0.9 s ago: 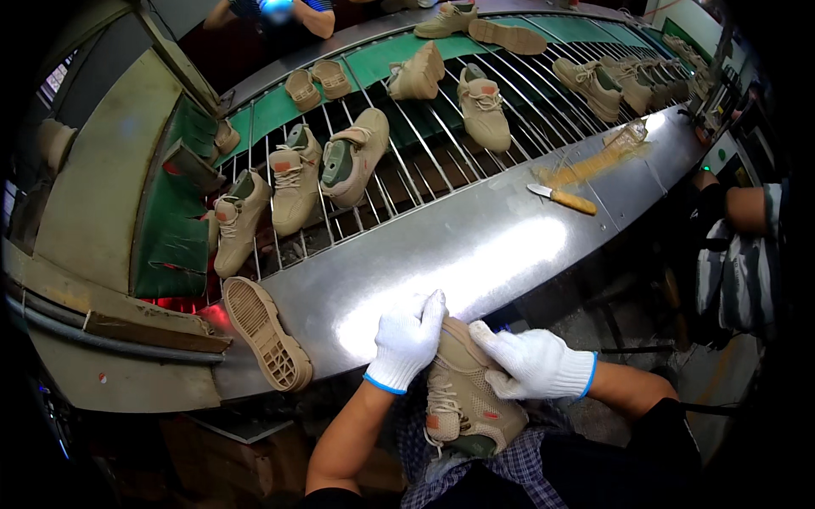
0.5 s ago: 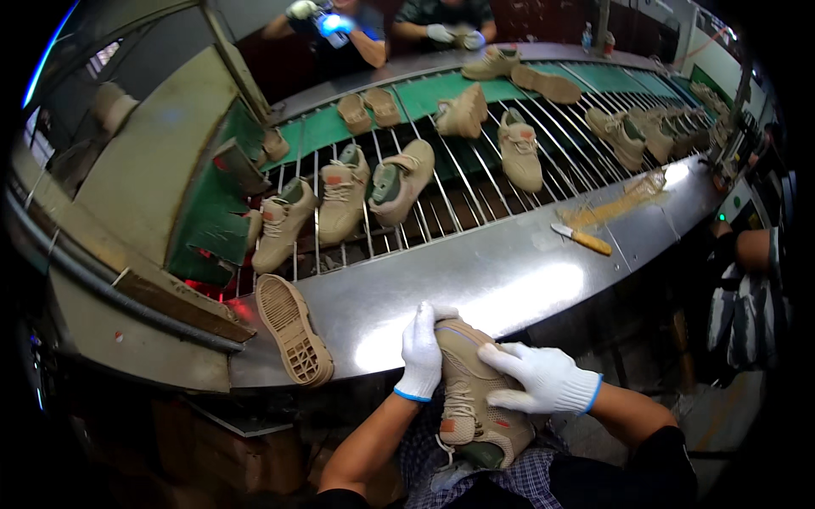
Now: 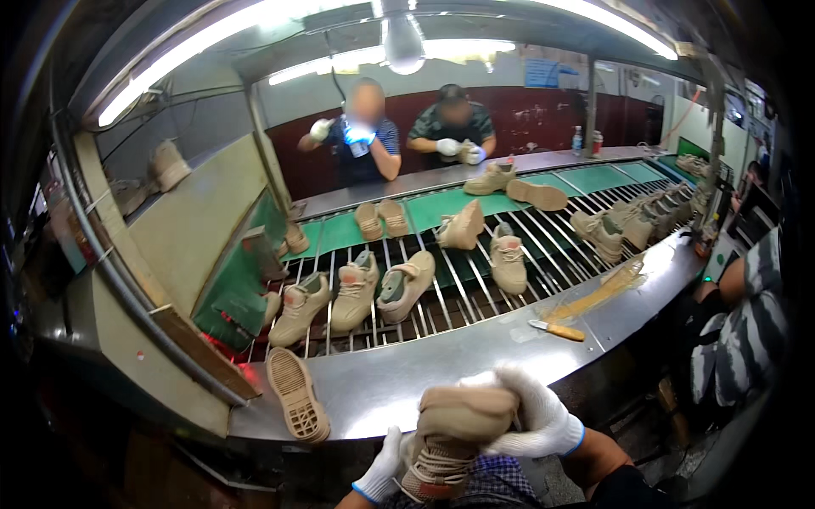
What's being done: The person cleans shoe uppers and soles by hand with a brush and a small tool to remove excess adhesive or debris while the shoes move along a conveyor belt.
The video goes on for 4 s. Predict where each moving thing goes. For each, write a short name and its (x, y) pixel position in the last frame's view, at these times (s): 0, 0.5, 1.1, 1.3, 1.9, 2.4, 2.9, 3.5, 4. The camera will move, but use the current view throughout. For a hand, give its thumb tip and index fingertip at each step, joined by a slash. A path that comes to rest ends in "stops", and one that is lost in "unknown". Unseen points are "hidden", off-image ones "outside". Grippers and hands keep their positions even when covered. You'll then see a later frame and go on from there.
beige sneaker with tan sole: (452, 439) (473, 469) (470, 457) (465, 456) (469, 459) (440, 421) (430, 381) (437, 372) (441, 366)
small yellow-handled knife: (559, 330) (559, 330) (559, 330) (559, 330) (559, 330) (559, 330) (557, 314) (406, 413) hidden
left hand: (386, 419)/(421, 420) (474, 410)/(484, 432) (478, 494)/(461, 463) (478, 496)/(455, 468) (476, 491)/(451, 457) (385, 369)/(404, 369) (426, 423)/(386, 403) (420, 409)/(397, 367) (440, 391)/(417, 355)
right hand: (490, 456)/(477, 376) (482, 505)/(490, 457) (483, 494)/(488, 456) (476, 494)/(482, 458) (484, 489)/(485, 447) (460, 417)/(452, 403) (559, 322)/(559, 314) (416, 428)/(434, 419) (443, 375)/(462, 368)

